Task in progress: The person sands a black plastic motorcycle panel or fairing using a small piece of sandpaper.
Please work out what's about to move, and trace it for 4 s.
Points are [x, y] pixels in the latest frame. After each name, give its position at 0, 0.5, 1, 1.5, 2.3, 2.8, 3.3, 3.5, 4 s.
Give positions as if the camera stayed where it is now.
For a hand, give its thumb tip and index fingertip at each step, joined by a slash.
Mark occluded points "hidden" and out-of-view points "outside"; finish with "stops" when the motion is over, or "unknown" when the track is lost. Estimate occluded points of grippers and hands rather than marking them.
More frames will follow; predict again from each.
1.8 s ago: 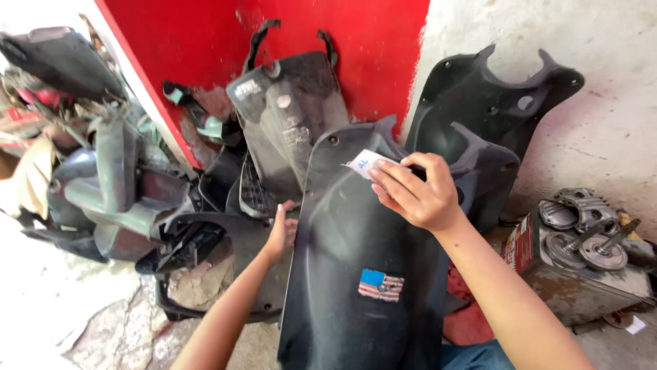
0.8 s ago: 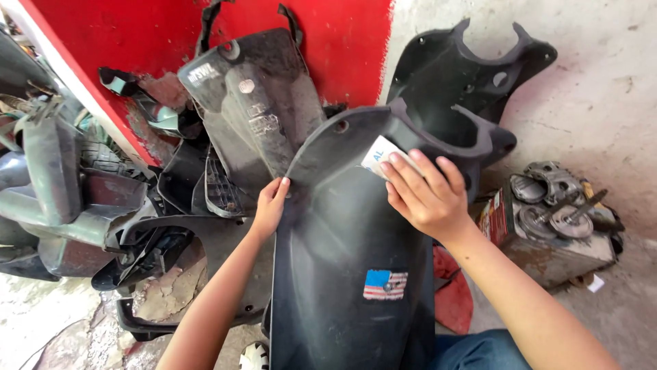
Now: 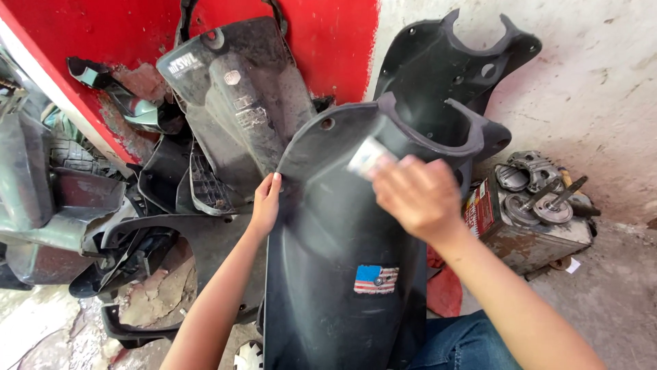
small folded sandpaper piece: [371, 158] [386, 143] [375, 164] [351, 190] [370, 176] [418, 153] [370, 193] [411, 153] [369, 181]
left hand: [278, 175]/[280, 189] [277, 176]/[284, 185] [274, 176]/[287, 177] [274, 175]/[286, 179] [274, 173]/[286, 175] [273, 172]/[283, 172] stops
right hand: [375, 190]/[372, 183] [397, 166]/[391, 154] [393, 183]/[391, 169] [364, 209]/[359, 197] [385, 191]/[381, 184] [426, 168]/[428, 160] [392, 203]/[381, 195] [421, 167]/[417, 162] [380, 203]/[380, 196]

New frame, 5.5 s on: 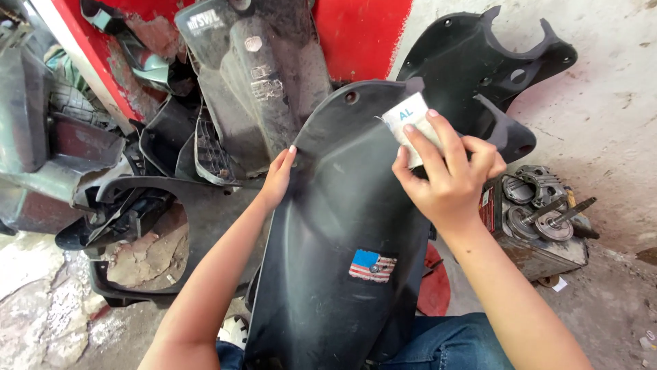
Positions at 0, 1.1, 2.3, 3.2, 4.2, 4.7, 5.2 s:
small folded sandpaper piece: [410, 123] [361, 153] [347, 160] [356, 152] [343, 189] [340, 207] [337, 214]
right hand: [413, 149]/[412, 131] [367, 169]/[368, 157] [362, 181]/[364, 178] [361, 177]/[362, 157] [355, 208]/[354, 189] [351, 229]/[348, 216] [349, 240]/[345, 225]

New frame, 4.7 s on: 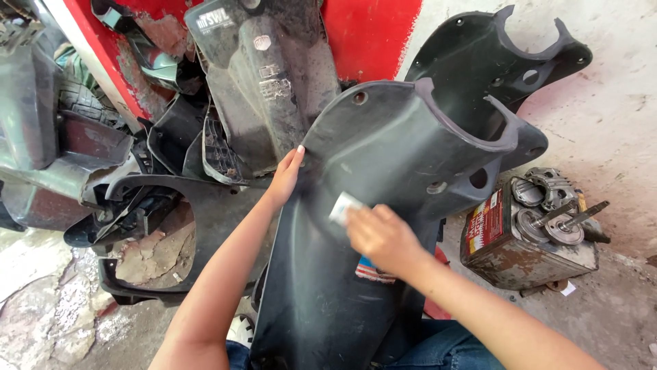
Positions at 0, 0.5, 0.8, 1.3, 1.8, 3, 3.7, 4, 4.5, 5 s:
small folded sandpaper piece: [346, 210] [343, 217] [353, 197] [351, 214] [349, 212] [323, 199] [314, 210] [337, 186] [341, 206] [383, 155]
right hand: [357, 232]/[354, 219] [355, 243]/[351, 228] [372, 225]/[358, 206] [361, 243]/[349, 229] [361, 241]/[352, 221] [332, 219]/[323, 202] [324, 224]/[317, 215] [346, 214]/[339, 189] [355, 229]/[346, 207] [391, 186]/[386, 167]

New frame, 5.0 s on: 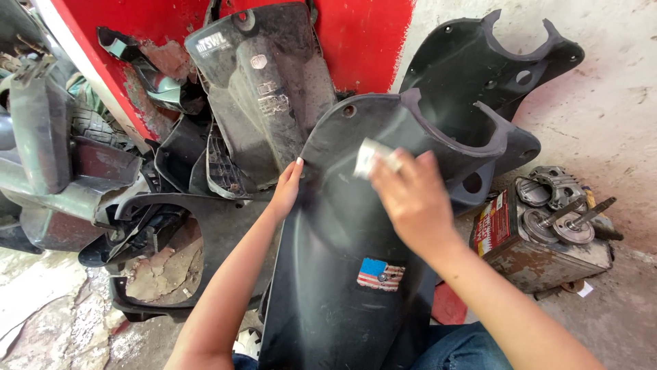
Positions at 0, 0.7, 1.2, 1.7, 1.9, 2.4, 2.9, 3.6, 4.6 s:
small folded sandpaper piece: [374, 160] [402, 125] [387, 144] [370, 150] [359, 159] [366, 161] [406, 134] [383, 173] [431, 161]
right hand: [383, 190]/[377, 173] [404, 149]/[404, 140] [384, 172]/[388, 153] [368, 177]/[369, 163] [367, 170]/[371, 160] [362, 184]/[370, 169] [403, 164]/[402, 147] [395, 191]/[387, 176] [439, 179]/[433, 169]

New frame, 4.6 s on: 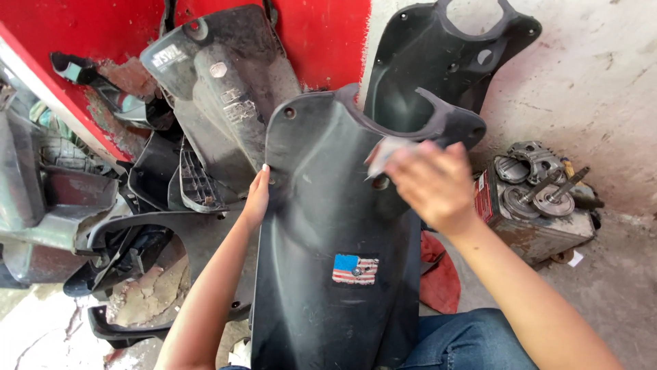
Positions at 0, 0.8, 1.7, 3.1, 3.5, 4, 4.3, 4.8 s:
small folded sandpaper piece: [388, 156] [350, 185] [329, 153] [332, 127] [321, 139] [301, 127] [309, 114] [316, 129]
left hand: [265, 167]/[277, 169] [266, 166]/[278, 164] [272, 166]/[285, 169] [336, 144]/[342, 117] [308, 140]/[301, 129] [303, 153]/[319, 132] [314, 149]/[326, 120] [301, 158]/[321, 132]
right hand: [399, 173]/[390, 165] [366, 198]/[354, 188] [333, 170]/[331, 159] [353, 149]/[347, 132] [350, 152]/[360, 120] [363, 140]/[369, 101] [364, 138]/[368, 102] [362, 138]/[363, 110]

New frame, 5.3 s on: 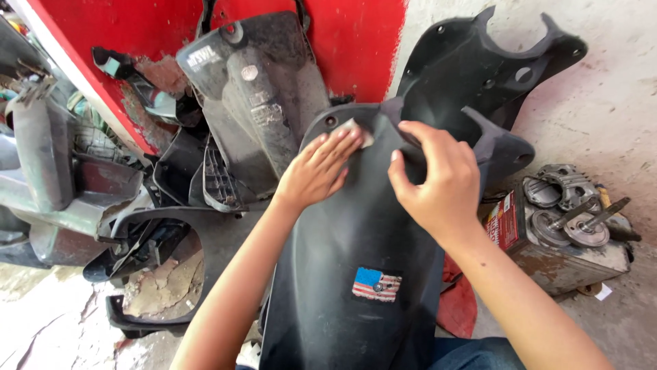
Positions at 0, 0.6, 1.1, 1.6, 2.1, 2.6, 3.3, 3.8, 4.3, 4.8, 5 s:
small folded sandpaper piece: [354, 134] [346, 119] [332, 117] [349, 140] [335, 164] [322, 153] [324, 174] [310, 181] [301, 188] [293, 195] [295, 191]
left hand: [346, 170]/[357, 137] [340, 154]/[348, 121] [340, 160]/[335, 120] [341, 174]/[355, 144] [329, 192]/[338, 164] [322, 185]/[324, 154] [306, 199]/[326, 171] [302, 217]/[317, 180] [300, 223]/[308, 189] [293, 234]/[302, 198] [296, 225]/[304, 193]
right hand: [395, 154]/[401, 128] [398, 152]/[405, 127] [397, 151]/[406, 124] [394, 154]/[404, 127] [396, 154]/[407, 131] stops

